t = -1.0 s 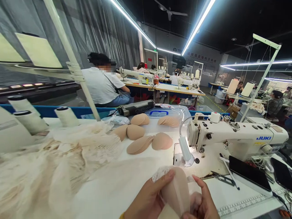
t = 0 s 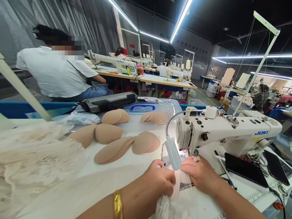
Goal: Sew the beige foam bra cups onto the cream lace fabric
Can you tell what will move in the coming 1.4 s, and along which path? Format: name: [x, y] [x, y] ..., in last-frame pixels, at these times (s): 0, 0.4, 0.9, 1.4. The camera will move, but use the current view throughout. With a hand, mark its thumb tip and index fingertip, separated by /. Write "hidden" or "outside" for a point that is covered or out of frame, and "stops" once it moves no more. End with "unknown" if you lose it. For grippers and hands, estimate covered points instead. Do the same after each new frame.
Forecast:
cream lace garment piece: [170, 198] [171, 200] [176, 197] [176, 196]
right hand: [190, 170]/[181, 177] [190, 170]/[179, 175] [190, 169]/[181, 174] [189, 180]/[181, 189]

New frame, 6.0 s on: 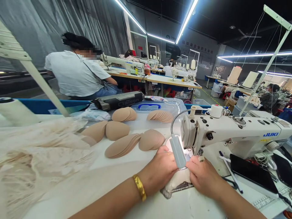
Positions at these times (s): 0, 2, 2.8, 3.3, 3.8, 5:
cream lace garment piece: [176, 163] [158, 213] hidden hidden [176, 165] [167, 167]
beige foam bra cup: [151, 140] [150, 165] hidden hidden [178, 173] [175, 179]
left hand: [176, 162]/[179, 171] [144, 154]/[142, 157] unknown
right hand: [195, 172]/[189, 174] [182, 171]/[175, 182] unknown

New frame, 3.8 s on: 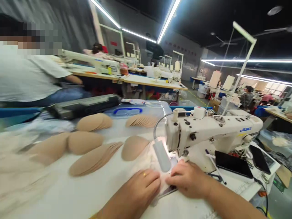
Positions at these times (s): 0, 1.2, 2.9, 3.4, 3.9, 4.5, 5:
cream lace garment piece: [161, 173] [150, 177] hidden hidden outside outside [137, 212]
beige foam bra cup: [163, 181] [160, 189] hidden hidden outside outside [154, 212]

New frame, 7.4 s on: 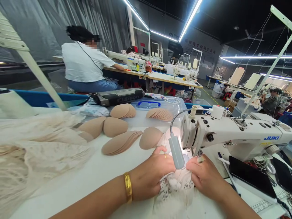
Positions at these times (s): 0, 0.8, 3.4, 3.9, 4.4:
cream lace garment piece: [176, 181] [175, 175] [174, 163] [172, 158] [171, 158]
beige foam bra cup: [181, 173] [180, 169] [177, 169] [177, 167] [176, 164]
right hand: [196, 173]/[191, 176] [195, 167]/[188, 167] [191, 164]/[188, 163] [192, 164]/[189, 165] [189, 179]/[185, 186]

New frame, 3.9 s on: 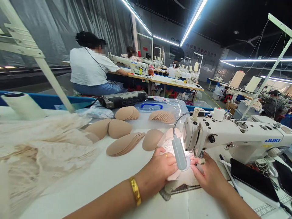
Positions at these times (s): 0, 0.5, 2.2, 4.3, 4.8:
cream lace garment piece: [174, 159] [173, 159] [168, 155] hidden hidden
beige foam bra cup: [179, 168] [178, 165] [173, 149] hidden hidden
cream lace garment piece: hidden hidden hidden outside [57, 196]
left hand: [170, 172]/[177, 172] [177, 183]/[174, 189] [154, 178]/[162, 183] [51, 203]/[58, 185] unknown
right hand: [194, 165]/[191, 166] [191, 180]/[187, 188] [191, 171]/[187, 174] unknown

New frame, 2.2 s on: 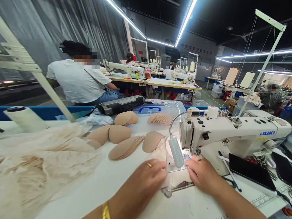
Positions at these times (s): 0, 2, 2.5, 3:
cream lace garment piece: hidden outside [64, 200] [122, 193]
metal thread snips: [229, 181] [229, 181] [229, 181] [203, 184]
left hand: [155, 177]/[164, 182] [59, 206]/[63, 190] unknown

